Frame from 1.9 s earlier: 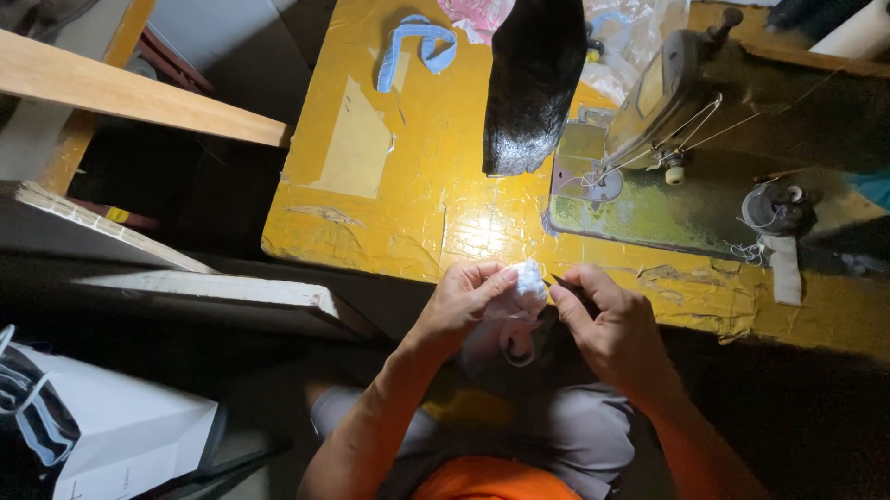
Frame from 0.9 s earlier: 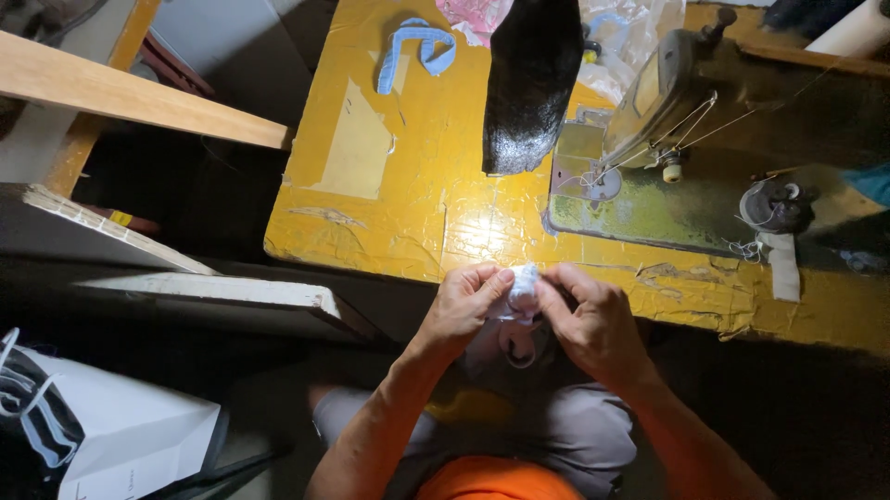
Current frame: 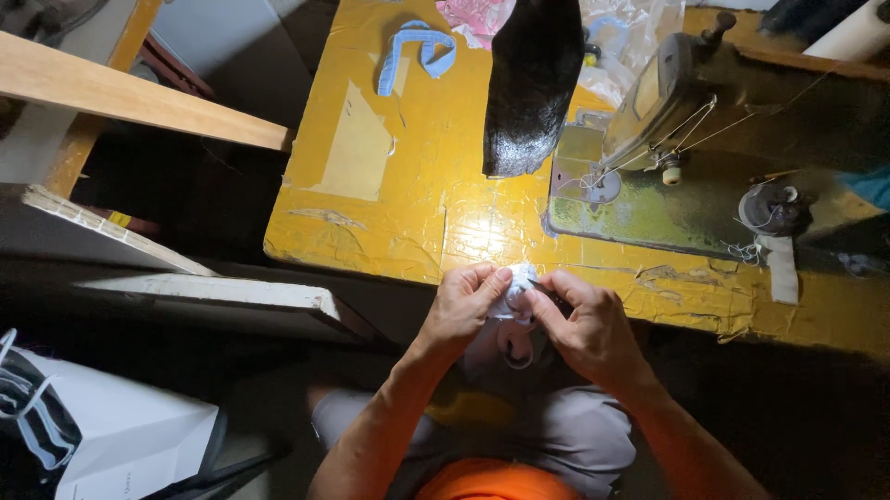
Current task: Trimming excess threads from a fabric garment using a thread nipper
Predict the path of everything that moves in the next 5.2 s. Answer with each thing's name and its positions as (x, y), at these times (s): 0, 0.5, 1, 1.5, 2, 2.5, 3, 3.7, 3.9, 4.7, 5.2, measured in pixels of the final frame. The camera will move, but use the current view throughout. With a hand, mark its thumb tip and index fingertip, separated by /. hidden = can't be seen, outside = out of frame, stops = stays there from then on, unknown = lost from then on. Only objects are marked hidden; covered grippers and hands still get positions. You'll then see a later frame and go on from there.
left hand: (515, 268)/(520, 289) (517, 270)/(521, 288) (513, 268)/(522, 283) (490, 269)/(498, 276) (491, 272)/(499, 285) (496, 264)/(503, 283) (507, 290)/(503, 290) (512, 307)/(507, 303) stops
right hand: (529, 294)/(533, 296) (530, 301)/(536, 293) (546, 285)/(544, 286) (541, 299)/(543, 273) (516, 296)/(522, 290) (515, 298)/(517, 289) (540, 321)/(541, 309) (529, 299)/(535, 305) (544, 289)/(546, 297) (529, 294)/(525, 303) (529, 296)/(528, 304)

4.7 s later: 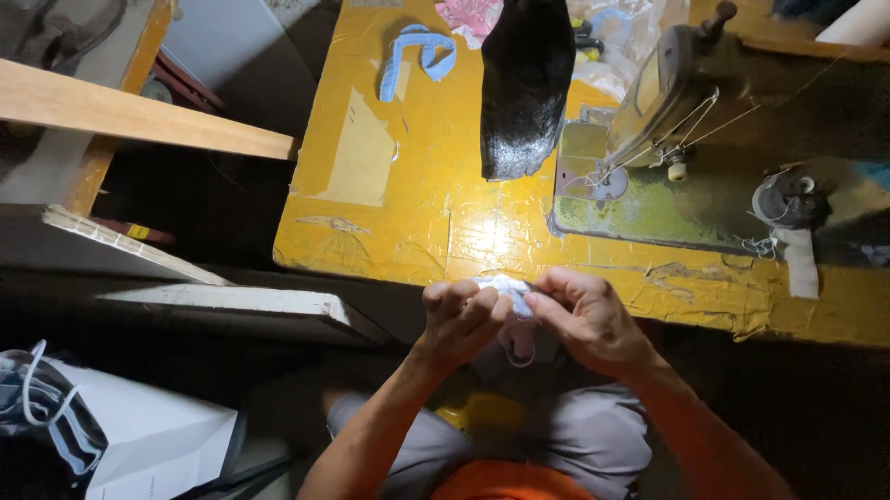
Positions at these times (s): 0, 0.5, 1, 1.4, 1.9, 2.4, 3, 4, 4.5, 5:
white fabric garment: (516, 318) (514, 318) (514, 318) (515, 318) (514, 319) (513, 317) (516, 319) (507, 317) (498, 315) (493, 307)
small thread nipper: (545, 294) (544, 293) (541, 291) (540, 294) (538, 295) (537, 293) (537, 293) (541, 293) (532, 279) (525, 269)
left hand: (509, 304)/(505, 302) (508, 306)/(507, 302) (511, 305)/(507, 304) (508, 303)/(504, 302) (508, 306)/(505, 303) (509, 307)/(505, 302) (508, 307)/(507, 300) (501, 302)/(496, 300) (482, 291)/(487, 292) (483, 282)/(477, 296)
right hand: (531, 298)/(528, 307) (531, 299)/(531, 308) (526, 297)/(529, 308) (527, 301)/(531, 312) (524, 304)/(524, 315) (516, 303)/(516, 315) (516, 298)/(514, 310) (513, 297)/(521, 290) (501, 289)/(501, 295) (487, 289)/(494, 289)

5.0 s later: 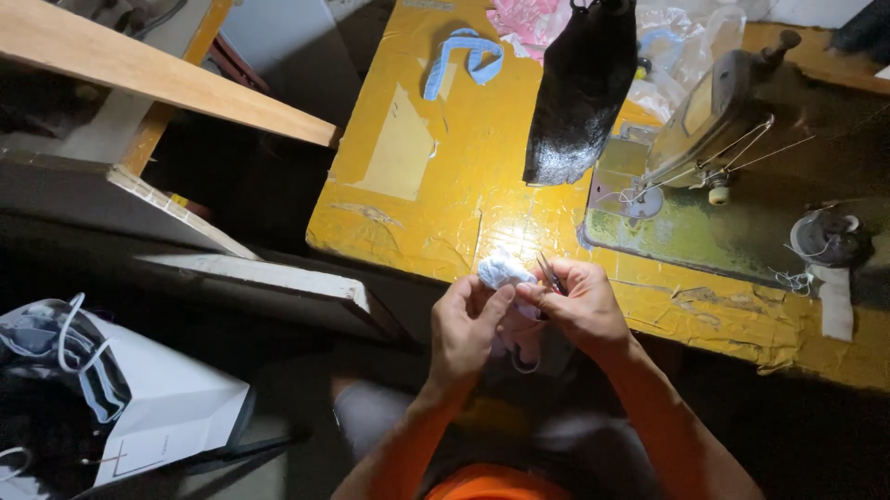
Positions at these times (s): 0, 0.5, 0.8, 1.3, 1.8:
white fabric garment: (516, 308) (519, 297) (568, 293) (564, 287) (570, 283)
small thread nipper: (551, 275) (573, 291) (623, 258) (590, 267) (626, 268)
left hand: (510, 283)/(502, 296) (481, 236)/(485, 246) (547, 224)/(544, 222) (551, 229)/(548, 228) (549, 228)/(553, 230)
right hand: (512, 290)/(518, 291) (559, 289)/(559, 285) (612, 255)/(611, 241) (579, 254)/(584, 255) (604, 265)/(616, 255)

